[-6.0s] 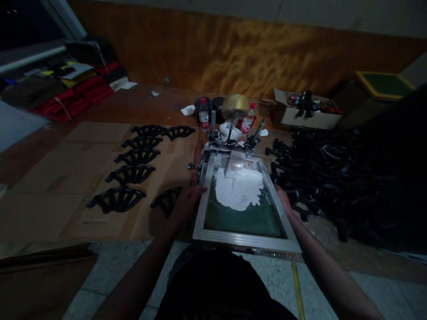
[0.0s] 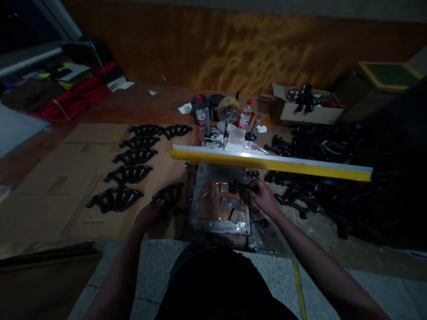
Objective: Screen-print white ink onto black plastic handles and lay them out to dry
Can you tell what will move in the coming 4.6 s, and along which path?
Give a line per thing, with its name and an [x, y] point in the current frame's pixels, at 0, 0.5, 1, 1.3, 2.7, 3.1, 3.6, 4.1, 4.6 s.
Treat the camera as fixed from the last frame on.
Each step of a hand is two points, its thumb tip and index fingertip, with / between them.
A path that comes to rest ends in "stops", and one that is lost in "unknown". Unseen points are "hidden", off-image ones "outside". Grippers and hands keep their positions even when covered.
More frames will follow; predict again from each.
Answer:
aluminium printing screen frame: [257, 161] [243, 182] [232, 198] [232, 197] [250, 149] stops
ink-covered squeegee: [237, 139] [237, 139] [222, 182] [219, 200] hidden hidden hidden hidden hidden
bunch of black plastic handles: [169, 194] [169, 194] [169, 194] [169, 194] [169, 194] [152, 206] [157, 199] [157, 199] [158, 186]
black plastic handle: [243, 188] hidden hidden hidden [218, 196] hidden hidden hidden [139, 219]
right hand: [250, 190]/[247, 185] [239, 196]/[237, 192] [229, 186]/[226, 183] [231, 203]/[226, 203] [226, 198]/[222, 196] [174, 207]/[173, 207] [174, 198]/[174, 193] [175, 196]/[174, 194] [173, 188]/[171, 185]

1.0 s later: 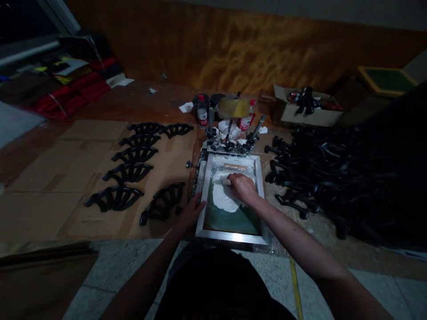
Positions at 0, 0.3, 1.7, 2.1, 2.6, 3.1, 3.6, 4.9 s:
aluminium printing screen frame: [233, 197] [233, 197] [252, 149] stops
ink-covered squeegee: [230, 182] [228, 200] hidden hidden hidden hidden hidden [239, 141]
bunch of black plastic handles: [164, 201] [164, 201] [164, 201] [153, 205] [157, 198] [157, 199] [158, 185] [175, 143]
black plastic handle: hidden hidden [221, 196] hidden hidden hidden [140, 219] hidden
left hand: [204, 201]/[203, 193] [204, 201]/[203, 194] [215, 205]/[220, 209] unknown
right hand: [231, 186]/[228, 183] [234, 203]/[229, 203] [229, 197]/[224, 196] [176, 206]/[175, 206] [175, 197]/[175, 193] [176, 196]/[175, 193] [174, 187]/[172, 184] unknown

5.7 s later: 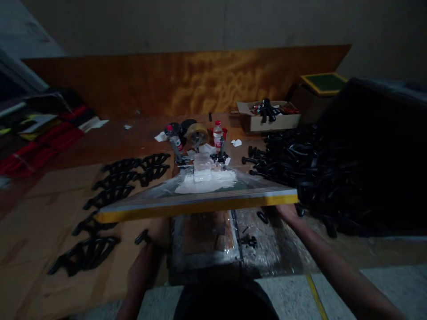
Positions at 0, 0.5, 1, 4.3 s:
aluminium printing screen frame: [204, 193] [204, 193] [208, 225] [209, 226]
black plastic handle: hidden [209, 217] hidden [138, 244]
left hand: [158, 250]/[160, 244] [153, 219]/[152, 211] [164, 221]/[174, 215] [167, 225]/[176, 218]

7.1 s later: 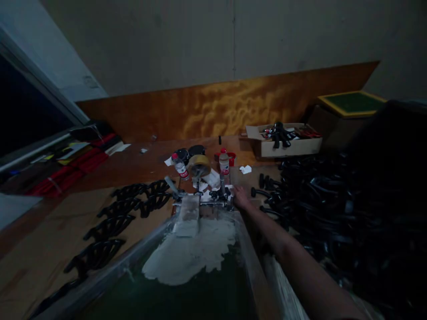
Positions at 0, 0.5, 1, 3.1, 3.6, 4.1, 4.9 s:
aluminium printing screen frame: [183, 271] [183, 271] [183, 271] [183, 271] [194, 261] [197, 304] [215, 275]
ink-covered squeegee: [188, 216] [188, 216] [188, 216] [188, 216] [188, 216] [188, 216] [190, 285]
black plastic handle: hidden hidden [202, 302] hidden [202, 293] hidden hidden
white wiping cloth: [230, 190] [242, 197] hidden [235, 197] hidden hidden hidden
right hand: [236, 198]/[232, 192] [241, 193]/[241, 195] unknown

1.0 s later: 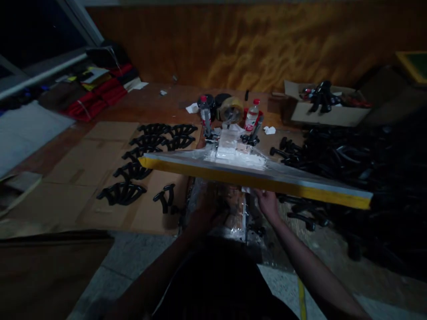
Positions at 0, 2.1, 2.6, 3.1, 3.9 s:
aluminium printing screen frame: [244, 173] [244, 173] [241, 169] [227, 202] [229, 199]
ink-covered squeegee: [228, 145] [228, 145] [228, 145] [228, 145] [215, 196]

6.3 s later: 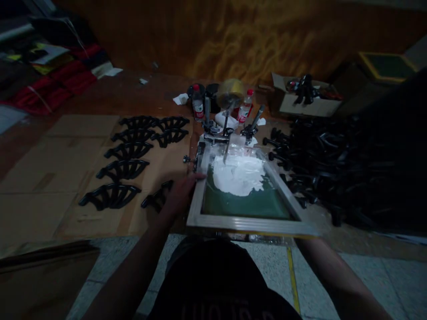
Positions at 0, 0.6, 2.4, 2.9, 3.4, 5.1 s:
aluminium printing screen frame: [244, 187] [232, 189] [266, 153] [266, 148] [232, 189] [267, 152]
ink-covered squeegee: [236, 149] [225, 194] [235, 129] stops
black plastic handle: hidden hidden [260, 198] [224, 188] hidden [230, 190]
left hand: [193, 172]/[204, 176] [203, 194]/[202, 185] unknown

